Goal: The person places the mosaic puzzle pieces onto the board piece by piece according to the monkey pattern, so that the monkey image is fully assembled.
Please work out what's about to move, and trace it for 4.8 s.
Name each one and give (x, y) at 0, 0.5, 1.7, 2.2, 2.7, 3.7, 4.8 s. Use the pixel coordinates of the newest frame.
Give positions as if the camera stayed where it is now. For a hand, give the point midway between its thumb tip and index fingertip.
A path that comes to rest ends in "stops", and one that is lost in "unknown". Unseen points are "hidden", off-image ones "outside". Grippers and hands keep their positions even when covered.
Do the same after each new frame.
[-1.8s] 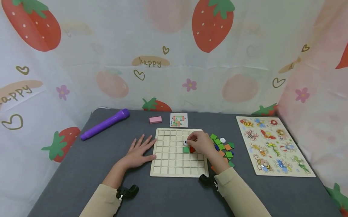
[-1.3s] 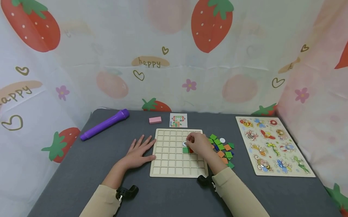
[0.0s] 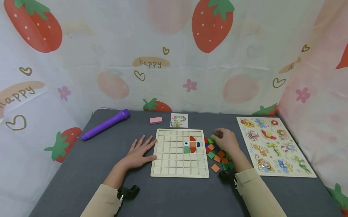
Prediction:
light green square tile: (214, 136) (214, 137) (201, 131) (192, 134) (186, 137) stops
right hand: (208, 132) (208, 134) (198, 129) (189, 131) (184, 134) (198, 129) (204, 138)

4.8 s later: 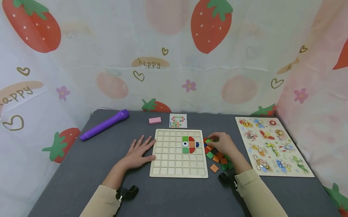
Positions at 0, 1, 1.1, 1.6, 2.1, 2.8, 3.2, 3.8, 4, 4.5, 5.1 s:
light green square tile: (208, 141) (208, 136) (207, 135) (198, 132) (185, 134) (180, 138) stops
right hand: (203, 138) (201, 134) (200, 133) (193, 131) (183, 132) (177, 134) (176, 135) (181, 133) (186, 134) (198, 137) (208, 137)

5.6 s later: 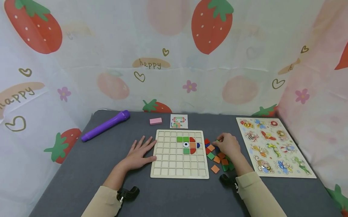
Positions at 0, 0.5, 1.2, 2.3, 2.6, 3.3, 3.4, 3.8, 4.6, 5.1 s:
light green square tile: (215, 143) (211, 138) (200, 131) (176, 136) (173, 139) stops
right hand: (210, 140) (207, 135) (194, 129) (173, 133) (171, 135) (172, 135) (172, 134) (174, 130) (192, 131) (202, 135)

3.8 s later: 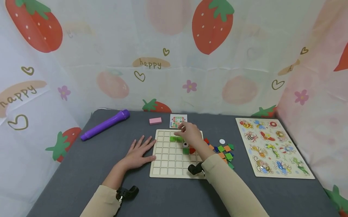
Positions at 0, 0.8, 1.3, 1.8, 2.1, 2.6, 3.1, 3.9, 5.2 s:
red quarter-circle tile: (207, 141) (207, 141) (207, 141) (206, 141) (206, 140) (206, 138) (195, 136) (178, 134) (166, 139)
right hand: (174, 130) (191, 131) (202, 135) (201, 138) (202, 139) (200, 137) (190, 134) (176, 133) (164, 135)

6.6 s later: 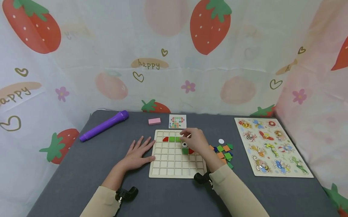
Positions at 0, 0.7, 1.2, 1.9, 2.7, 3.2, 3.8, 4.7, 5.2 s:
orange square tile: (211, 148) (211, 148) (211, 148) (209, 148) (203, 140) (194, 138) (179, 139) (165, 143) (165, 144)
right hand: (177, 134) (191, 136) (201, 138) (205, 145) (198, 137) (191, 135) (178, 136) (163, 140) (164, 141)

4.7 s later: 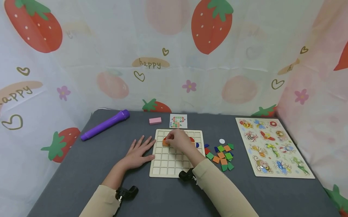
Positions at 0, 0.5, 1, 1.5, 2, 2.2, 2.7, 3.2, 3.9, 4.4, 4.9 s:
dark blue semicircle tile: (207, 145) (207, 145) (207, 145) (207, 145) (207, 145) (207, 145) (207, 145) (207, 145) (206, 146) (204, 141) (190, 139)
right hand: (164, 139) (165, 141) (169, 139) (181, 138) (193, 139) (195, 140) (195, 139) (202, 139) (202, 143) (199, 137) (187, 136)

